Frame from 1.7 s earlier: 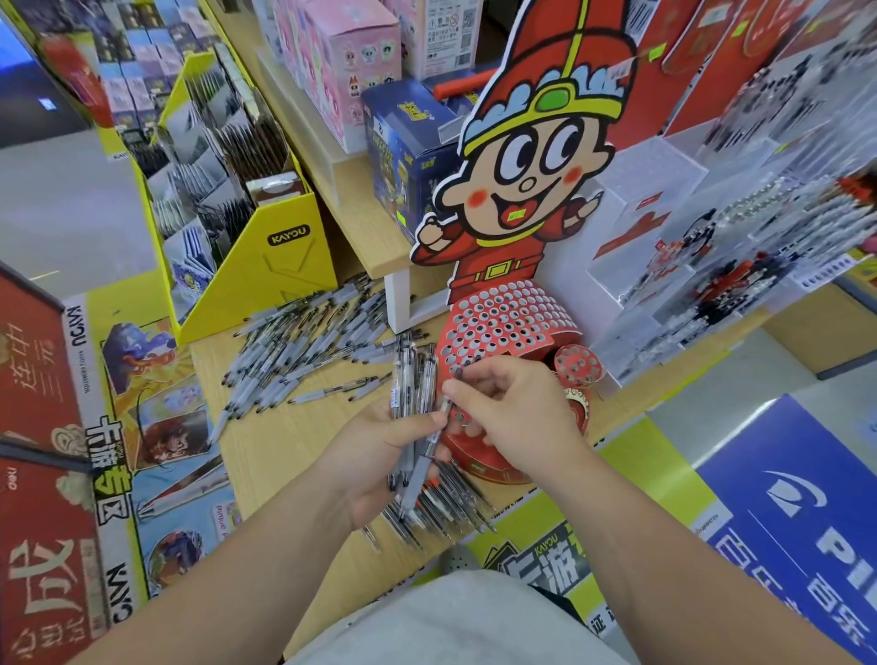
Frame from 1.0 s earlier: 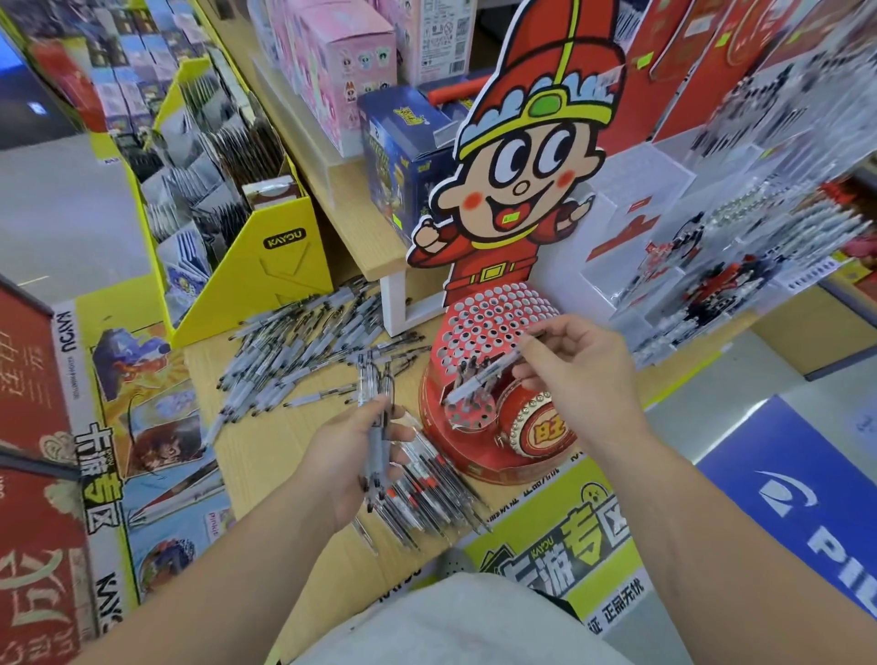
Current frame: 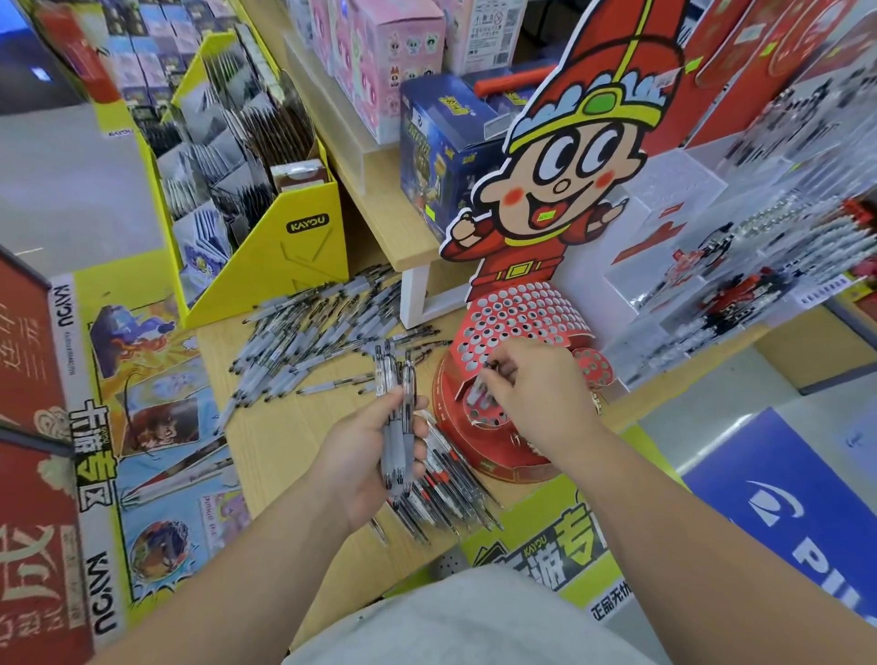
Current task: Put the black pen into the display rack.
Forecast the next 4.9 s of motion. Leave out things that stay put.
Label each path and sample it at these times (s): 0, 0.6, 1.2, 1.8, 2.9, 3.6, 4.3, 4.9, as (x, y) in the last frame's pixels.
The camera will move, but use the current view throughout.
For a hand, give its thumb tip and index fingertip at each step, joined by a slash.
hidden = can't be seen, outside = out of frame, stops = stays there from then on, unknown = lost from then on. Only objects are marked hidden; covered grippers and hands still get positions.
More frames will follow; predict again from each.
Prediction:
bundle of black gel pens: (396, 418) (396, 423) (484, 429) (442, 419) (432, 411) (429, 409) (498, 422) (459, 436)
black gel pen: hidden hidden (501, 424) (542, 379) (507, 384) (488, 387) hidden hidden
black gel pen: hidden hidden hidden hidden hidden hidden (511, 424) (562, 379)
left hand: (407, 387)/(433, 406) (411, 395)/(437, 408) (513, 422)/(521, 432) (459, 410)/(472, 415) (449, 400)/(461, 404) (446, 397)/(462, 401) (528, 391)/(533, 421) (475, 408)/(488, 420)
right hand: (485, 367)/(490, 365) (473, 378)/(478, 373) (518, 387)/(522, 397) (555, 359)/(561, 360) (502, 384)/(514, 378) (481, 367)/(482, 368) (534, 379)/(534, 384) (589, 349)/(595, 353)

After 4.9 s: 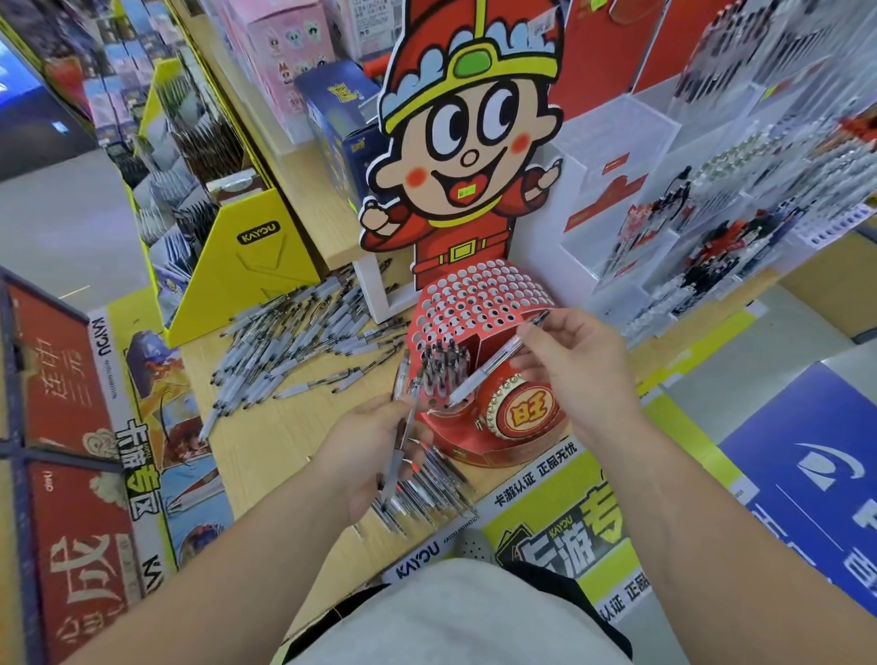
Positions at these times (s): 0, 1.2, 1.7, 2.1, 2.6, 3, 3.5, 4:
bundle of black gel pens: (399, 428) (390, 423) (424, 420) (417, 420) hidden hidden hidden hidden
black gel pen: (495, 361) (466, 376) hidden hidden hidden hidden hidden hidden
black gel pen: hidden hidden (436, 416) (429, 426) (444, 384) (432, 390) (427, 389) hidden
black gel pen: hidden hidden hidden hidden (347, 422) (345, 433) (355, 426) (384, 419)
left hand: (412, 398)/(430, 409) (401, 399)/(423, 404) (450, 397)/(465, 409) (438, 411)/(450, 421) (361, 409)/(375, 416) (355, 406)/(374, 423) (357, 406)/(386, 416) (387, 400)/(414, 418)
right hand: (520, 326)/(526, 329) (463, 372)/(478, 370) (446, 369)/(459, 374) (451, 384)/(451, 378) (464, 363)/(463, 358) (436, 377)/(439, 370) (422, 376)/(434, 371) (414, 358)/(426, 366)

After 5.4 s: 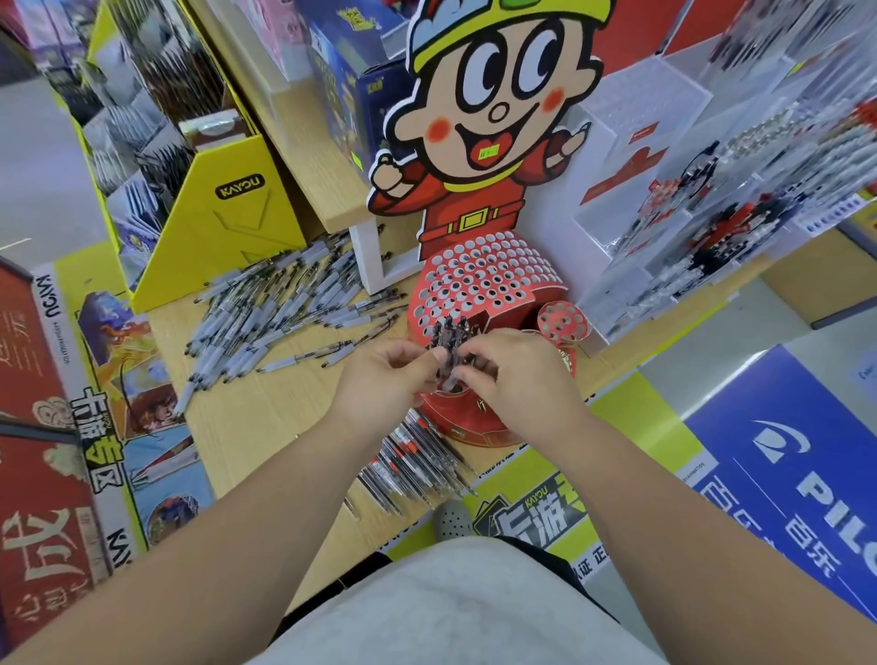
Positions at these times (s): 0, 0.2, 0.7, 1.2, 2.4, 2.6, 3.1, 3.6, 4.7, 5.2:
left hand: (442, 349)/(441, 367) (441, 347)/(441, 367) (438, 347)/(438, 366) (333, 352)/(331, 366) (207, 393)/(177, 380) (212, 374)/(184, 363) (215, 328)/(205, 300) (230, 337)/(220, 298) (251, 315)/(251, 303) (246, 315)/(252, 310)
right hand: (454, 369)/(456, 351) (446, 372)/(451, 359) (440, 368)/(446, 358) (383, 360)/(392, 368) (264, 389)/(290, 384) (285, 355)/(329, 357) (293, 311)/(358, 334) (284, 315)/(356, 320) (263, 325)/(267, 331) (259, 320)/(253, 319)

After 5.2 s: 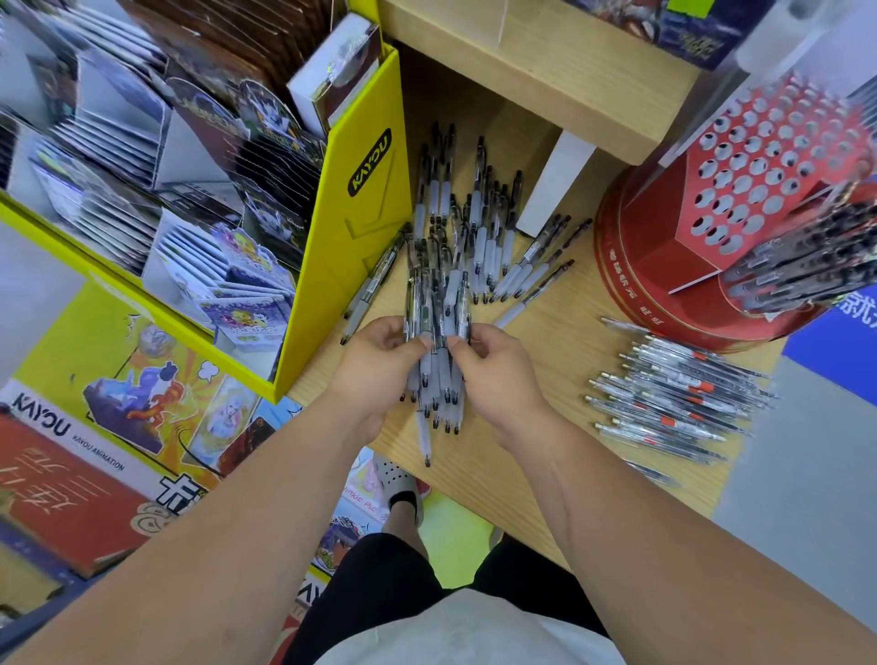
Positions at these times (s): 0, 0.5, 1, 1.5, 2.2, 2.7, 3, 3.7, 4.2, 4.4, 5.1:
large bundle of black gel pens: (436, 343) (426, 345) (438, 328) (423, 330) (452, 305) (450, 311) (424, 312) (442, 331) (467, 332) (469, 332) (640, 383)
left hand: (428, 337)/(425, 327) (419, 340)/(425, 325) (444, 337)/(442, 311) (420, 351)/(416, 319) (468, 320)/(459, 290) (466, 317)/(455, 287) (445, 330)/(439, 291) (433, 348)/(439, 327) (460, 334)/(458, 312) (458, 347)/(471, 317) (673, 373)/(661, 364)
right hand: (450, 335)/(441, 338) (436, 342)/(430, 324) (447, 327)/(446, 309) (461, 342)/(459, 338) (477, 390)/(486, 374) (505, 411)/(517, 397) (549, 398)/(560, 390) (442, 361)/(454, 344) (477, 326)/(484, 324) (478, 335)/(492, 327) (704, 324)/(681, 318)

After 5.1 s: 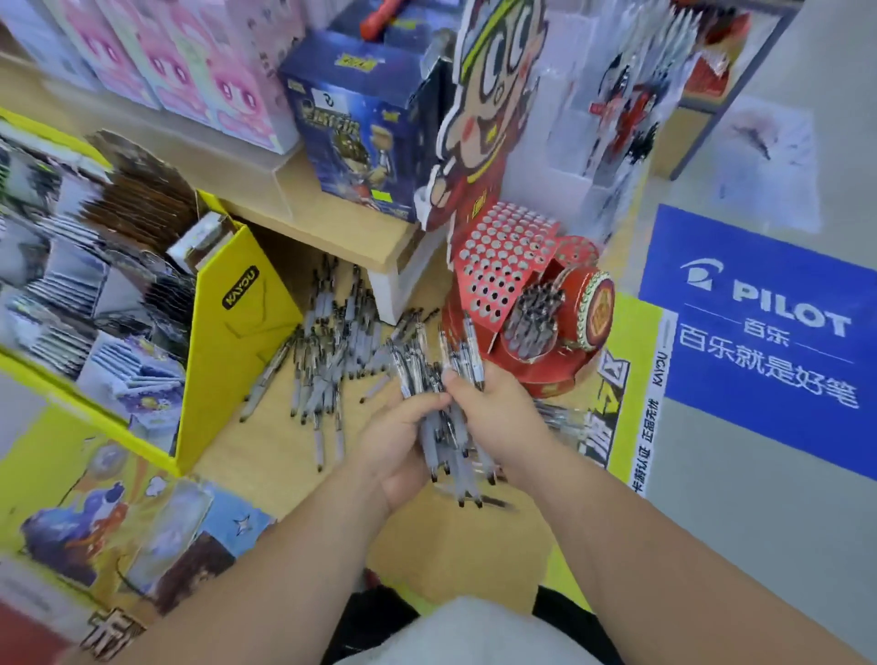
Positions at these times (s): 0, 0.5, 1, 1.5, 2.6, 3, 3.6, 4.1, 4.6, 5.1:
large bundle of black gel pens: (443, 414) (512, 425) (543, 426) (677, 328) (610, 208) (609, 228) (596, 237) (587, 256) (611, 221) (608, 206)
black gel pen: hidden hidden (570, 344) (734, 253) (672, 140) (643, 150) (608, 188) (594, 202) (633, 178) hidden
left hand: (448, 400)/(454, 398) (508, 400)/(537, 394) (543, 394)/(565, 386) (682, 297)/(685, 298) (617, 178)/(604, 186) (623, 189)/(577, 216) (596, 206)/(572, 217) (595, 219)/(561, 235) (622, 186)/(583, 199) (617, 169)/(587, 174)
right hand: (449, 362)/(454, 363) (499, 365)/(517, 396) (537, 348)/(562, 385) (658, 262)/(651, 265) (646, 137)/(646, 144) (614, 159)/(614, 154) (587, 190)/(577, 188) (576, 209)/(561, 210) (581, 173)/(568, 178) (581, 177)/(591, 177)

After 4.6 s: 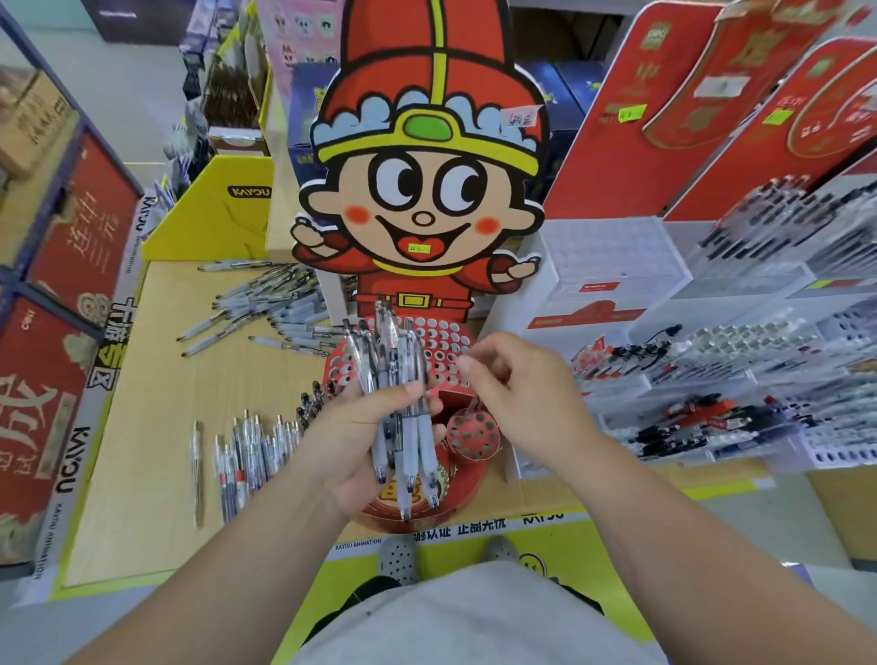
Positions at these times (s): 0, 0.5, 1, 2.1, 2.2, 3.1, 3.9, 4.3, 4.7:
large bundle of black gel pens: (399, 409) (420, 398) (403, 382) (392, 396) (392, 396) (383, 396) (408, 409) stops
black gel pen: hidden (446, 406) (507, 368) (499, 403) (497, 402) (491, 398) (490, 403) stops
black gel pen: hidden hidden hidden hidden hidden hidden (498, 397) (542, 400) (525, 411)
left hand: (426, 392)/(426, 374) (462, 382)/(452, 361) (433, 365)/(417, 351) (416, 376)/(414, 365) (416, 376)/(411, 363) (409, 375)/(403, 365) (438, 379)/(444, 384) (422, 376)/(444, 382) (421, 381)/(439, 382)
right hand: (462, 358)/(467, 355) (442, 356)/(459, 369) (534, 324)/(536, 318) (495, 393)/(505, 386) (494, 394)/(503, 386) (481, 406)/(493, 390) (540, 346)/(546, 353) (549, 397)/(558, 392) (518, 403)/(530, 402)

